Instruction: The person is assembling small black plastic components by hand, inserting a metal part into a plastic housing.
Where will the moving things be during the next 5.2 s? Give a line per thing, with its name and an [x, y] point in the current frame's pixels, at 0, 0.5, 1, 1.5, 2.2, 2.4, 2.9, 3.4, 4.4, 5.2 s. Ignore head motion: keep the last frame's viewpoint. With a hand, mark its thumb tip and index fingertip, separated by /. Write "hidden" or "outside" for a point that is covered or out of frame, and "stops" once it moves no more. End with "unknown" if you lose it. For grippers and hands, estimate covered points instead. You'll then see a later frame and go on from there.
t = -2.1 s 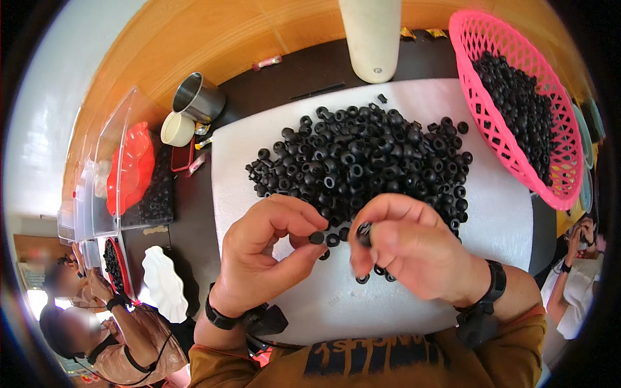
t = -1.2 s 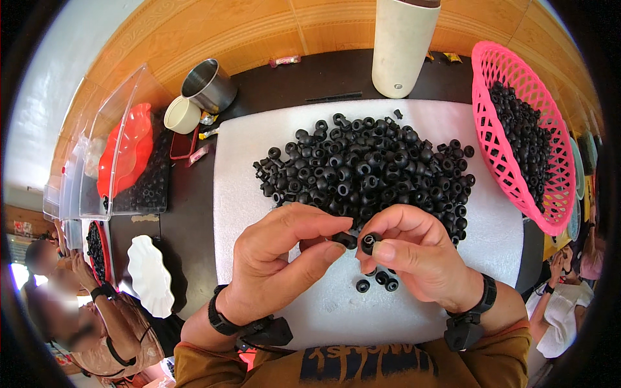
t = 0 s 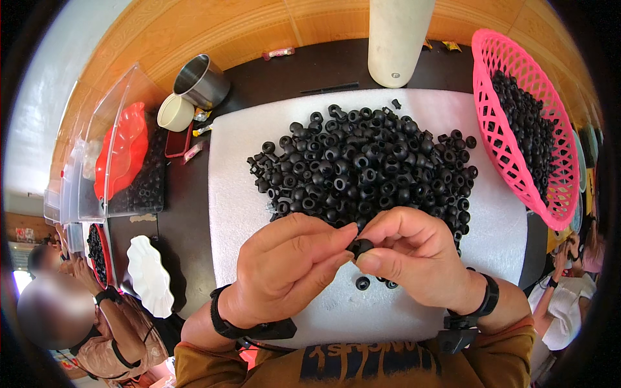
black round plastic housing: [364, 248] [363, 250] [363, 257] [358, 254] [356, 254] [358, 263] [363, 265] [357, 271] hidden hidden
small black plastic plunger: [352, 247] [356, 251] hidden hidden hidden hidden hidden [348, 267] hidden hidden
left hand: [343, 254]/[353, 228] [351, 259]/[358, 226] [355, 262]/[358, 231] [351, 254]/[360, 227] [356, 260]/[348, 224] [357, 270]/[342, 241] [360, 269]/[339, 254] [354, 275]/[343, 269] [313, 236]/[315, 250] [354, 275]/[367, 259]
right hand: [363, 261]/[362, 245] [376, 250]/[365, 250] [379, 252]/[367, 255] [372, 247]/[352, 247] [370, 253]/[358, 253] [364, 260]/[359, 264] [367, 262]/[360, 267] [372, 271]/[361, 280] [572, 127]/[532, 73] [475, 160]/[426, 160]

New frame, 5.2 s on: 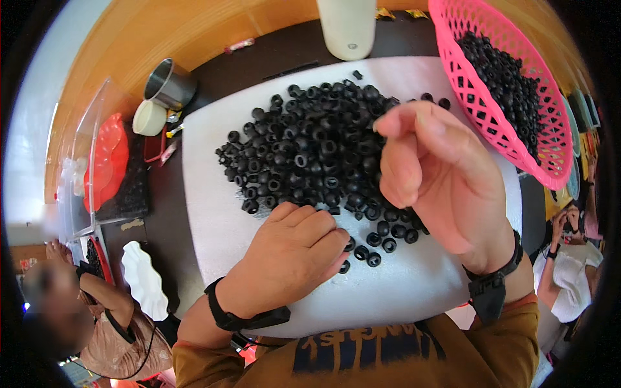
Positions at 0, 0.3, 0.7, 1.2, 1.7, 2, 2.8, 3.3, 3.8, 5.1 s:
black round plastic housing: [348, 243] [339, 225] [344, 216] [341, 213] [340, 217] [334, 223] [332, 220] [336, 216] [344, 219] [343, 230]
small metal spring: hidden hidden hidden hidden [242, 196] [241, 188] [310, 219] [318, 222] [318, 225] [298, 219]
left hand: [335, 256]/[345, 238] [333, 235]/[327, 216] [255, 191]/[251, 178] [241, 200]/[234, 192] [240, 203]/[236, 193] [234, 198]/[229, 191] [299, 227]/[299, 215] [299, 228]/[304, 218] [303, 228]/[310, 214] [288, 225]/[295, 209]
right hand: [436, 108]/[378, 117] [351, 212]/[340, 187] [341, 227]/[333, 219] [340, 233]/[326, 203] [340, 231]/[326, 211] [336, 239]/[322, 219] [335, 229]/[320, 222] [337, 227]/[316, 221] [329, 234]/[321, 221] [340, 236]/[336, 225]

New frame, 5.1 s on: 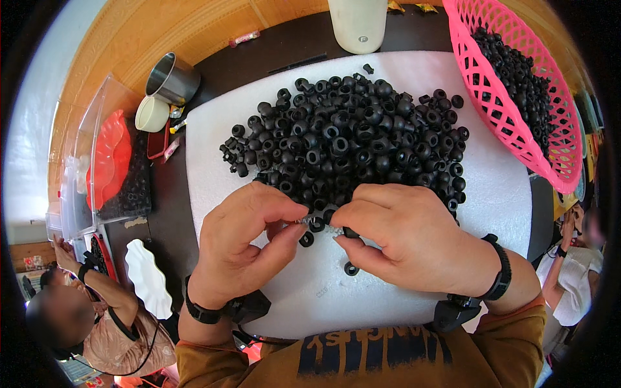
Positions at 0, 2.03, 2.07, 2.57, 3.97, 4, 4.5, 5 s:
black round plastic housing: [351, 232] [346, 226] [345, 227] [340, 229] [335, 238] [334, 238] [331, 244] [371, 197]
small metal spring: [304, 220] [315, 226] [317, 227] hidden [325, 238] [326, 238] [345, 215] [368, 189]
left hand: [294, 226]/[301, 211] [304, 232]/[309, 214] [305, 232]/[310, 214] [312, 240]/[321, 230] [312, 253]/[313, 237] [314, 252]/[313, 234] [324, 249]/[322, 232] [240, 199]/[241, 193]
right hand: [348, 238]/[343, 227] [350, 243]/[341, 216] [349, 244]/[342, 217] [341, 247]/[336, 224] [341, 252]/[327, 237] [341, 251]/[327, 237] [345, 246]/[319, 234] [376, 187]/[361, 193]

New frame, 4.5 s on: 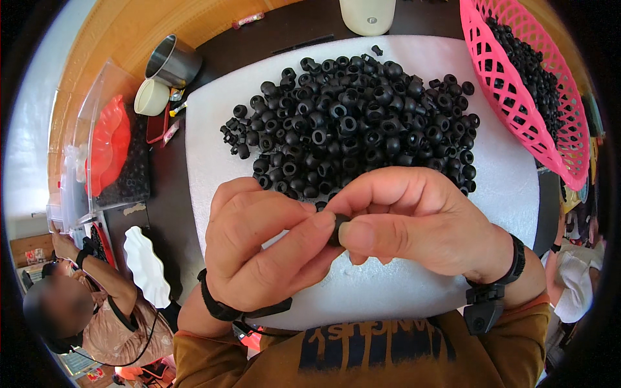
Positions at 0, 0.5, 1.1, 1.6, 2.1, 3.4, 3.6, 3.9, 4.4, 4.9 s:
black round plastic housing: [339, 230] [383, 179] [390, 162] [387, 161] [372, 177] [353, 187] [353, 190] [351, 195] stops
small metal spring: [355, 199] [380, 170] [389, 154] [385, 153] [371, 170] [348, 184] [347, 188] [346, 193] [341, 201] hidden
small black plastic plunger: hidden hidden hidden hidden hidden [330, 190] [336, 193] [311, 190] [322, 194] [329, 197]
left hand: [330, 236]/[329, 217] [241, 183]/[243, 176] [259, 175]/[255, 163] [268, 154]/[270, 141] [272, 149]/[273, 137] [317, 204]/[338, 165] [311, 203]/[344, 165] [309, 203]/[314, 170] [317, 207]/[312, 174] [324, 210]/[318, 180]
right hand: [355, 233]/[325, 219] [391, 167]/[371, 176] [399, 153]/[382, 159] [404, 160]/[376, 153] [388, 185]/[365, 169] [368, 199]/[339, 186] [366, 199]/[338, 186] [363, 205]/[336, 191] [356, 222]/[338, 201] [352, 219]/[343, 199]

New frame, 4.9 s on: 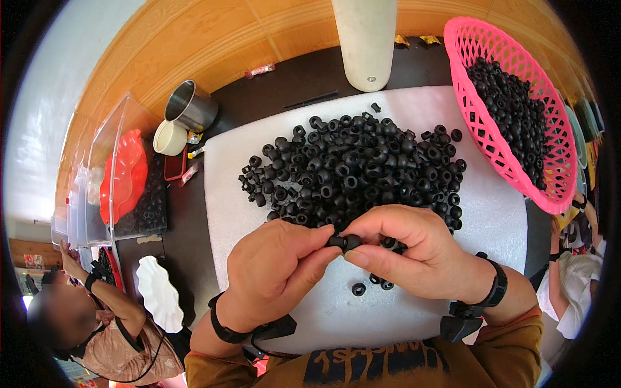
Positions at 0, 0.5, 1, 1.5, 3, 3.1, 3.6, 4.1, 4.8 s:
black round plastic housing: [351, 243] [354, 250] [361, 255] [356, 249] [350, 275] [353, 281] [347, 292] [324, 299] hidden
small black plastic plunger: [336, 242] [339, 248] [350, 253] hidden hidden hidden hidden hidden hidden
left hand: [332, 252]/[328, 230] [326, 258]/[332, 233] [330, 257]/[345, 238] [343, 258]/[350, 223] [345, 278]/[322, 273] [348, 281]/[323, 278] [356, 291]/[330, 287] [318, 296]/[310, 286] [313, 265]/[305, 275]
right hand: [354, 259]/[347, 243] [353, 268]/[355, 246] [359, 274]/[361, 245] [360, 263]/[354, 250] [354, 277]/[347, 289] [354, 278]/[349, 292] [354, 288]/[348, 303] [340, 302]/[340, 314] [446, 191]/[356, 204]

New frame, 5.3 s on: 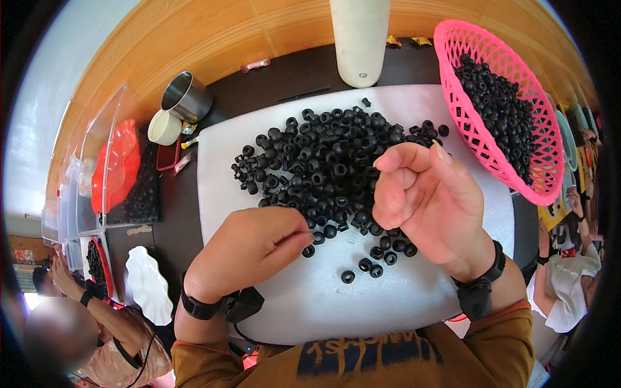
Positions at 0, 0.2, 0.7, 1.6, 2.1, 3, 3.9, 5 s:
black round plastic housing: [309, 250] [309, 250] [329, 253] [336, 257] [375, 203] [361, 216] [355, 214] [338, 251]
left hand: [306, 237]/[297, 236] [303, 259]/[295, 248] [326, 265]/[322, 243] [328, 270]/[341, 231] [323, 284]/[325, 272] [350, 270]/[356, 262] [315, 245]/[315, 234] [326, 258]/[334, 232]
right hand: [436, 142]/[381, 161] [430, 147]/[379, 163] [360, 215]/[339, 214] [350, 248]/[322, 258] [388, 180]/[361, 214] [374, 204]/[353, 218] [368, 202]/[347, 213] [352, 235]/[326, 249]

